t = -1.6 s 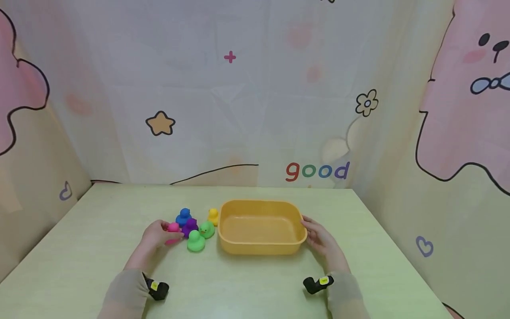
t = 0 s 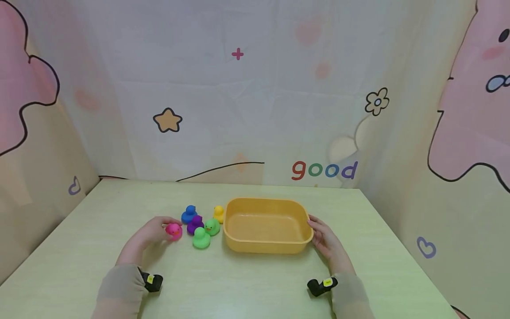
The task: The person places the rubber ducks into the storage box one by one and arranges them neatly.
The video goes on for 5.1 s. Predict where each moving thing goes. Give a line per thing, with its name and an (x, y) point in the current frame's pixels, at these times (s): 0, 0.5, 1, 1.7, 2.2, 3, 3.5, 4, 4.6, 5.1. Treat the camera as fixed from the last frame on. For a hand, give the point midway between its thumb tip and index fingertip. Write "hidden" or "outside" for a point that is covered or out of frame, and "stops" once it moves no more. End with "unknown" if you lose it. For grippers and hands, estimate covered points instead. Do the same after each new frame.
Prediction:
pink rubber duck: (174, 231) (174, 231) (174, 231) (170, 225) (170, 213) (194, 202) (237, 195) (271, 201) (288, 212) (290, 222)
left hand: (187, 226) (183, 225) (184, 229) (183, 221) (181, 208) (204, 198) (243, 193) (278, 200) (293, 210) (294, 218)

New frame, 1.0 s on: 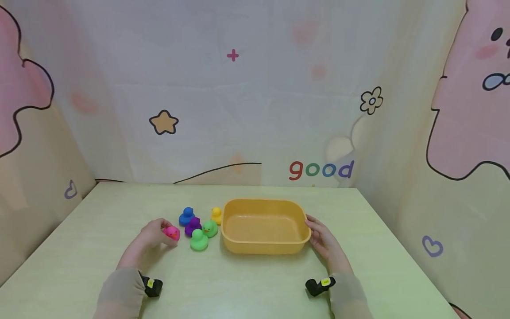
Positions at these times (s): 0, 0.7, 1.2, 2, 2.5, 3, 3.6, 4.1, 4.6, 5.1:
pink rubber duck: (172, 233) (168, 227) (167, 215) (192, 204) (234, 196) (268, 202) (286, 212) (287, 222) stops
left hand: (182, 231) (180, 223) (179, 210) (201, 199) (240, 194) (275, 200) (291, 210) (291, 218) (289, 221) (265, 204)

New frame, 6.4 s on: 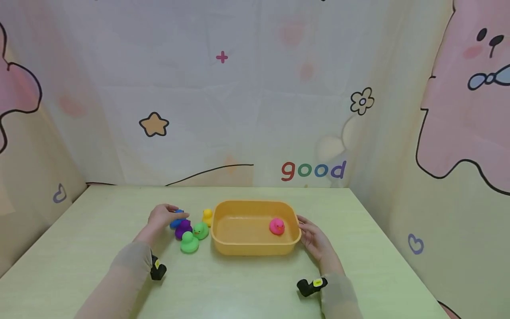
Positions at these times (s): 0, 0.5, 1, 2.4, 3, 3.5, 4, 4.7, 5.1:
blue rubber duck: (177, 220) (177, 218) (171, 214) (168, 223) (169, 222) (168, 220) (166, 210) stops
left hand: (190, 209) (187, 213) (181, 208) (176, 218) (177, 220) (177, 217) (176, 208) stops

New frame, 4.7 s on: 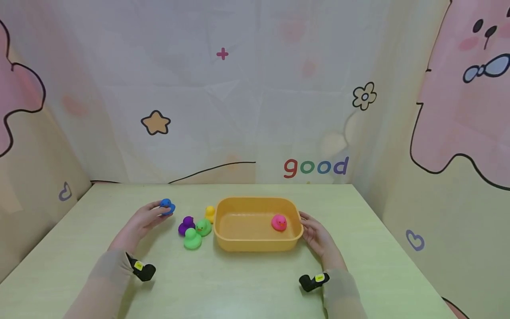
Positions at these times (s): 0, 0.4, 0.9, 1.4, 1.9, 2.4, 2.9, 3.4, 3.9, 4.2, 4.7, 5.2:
blue rubber duck: (167, 207) (170, 208) (184, 203) (212, 196) (243, 199) (261, 208) (264, 216) (264, 221) stops
left hand: (176, 203) (179, 204) (192, 199) (218, 192) (247, 196) (266, 204) (269, 213) (267, 218) (263, 214) (252, 205) (214, 195) (194, 208)

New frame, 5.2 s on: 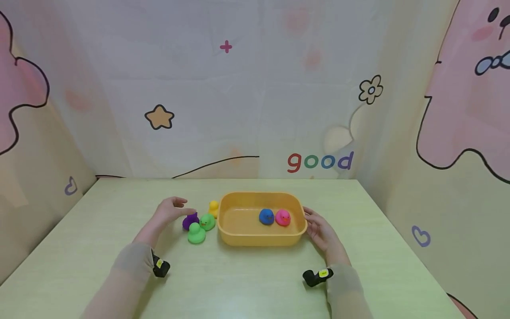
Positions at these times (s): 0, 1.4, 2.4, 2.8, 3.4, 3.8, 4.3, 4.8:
purple rubber duck: (190, 222) (184, 217) (186, 217) (185, 216) (185, 215) (185, 214) stops

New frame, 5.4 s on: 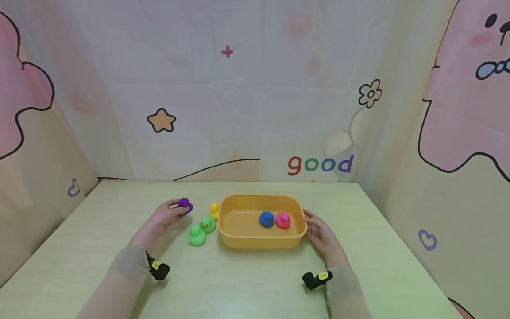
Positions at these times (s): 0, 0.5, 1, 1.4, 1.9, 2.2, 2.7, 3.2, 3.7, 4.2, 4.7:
purple rubber duck: (185, 206) (189, 204) (200, 198) (219, 196) (241, 201) (247, 205) (250, 212) (251, 216) stops
left hand: (194, 202) (196, 201) (208, 195) (225, 193) (249, 198) (254, 203) (256, 210) (256, 214) (254, 216) (253, 206) (232, 204)

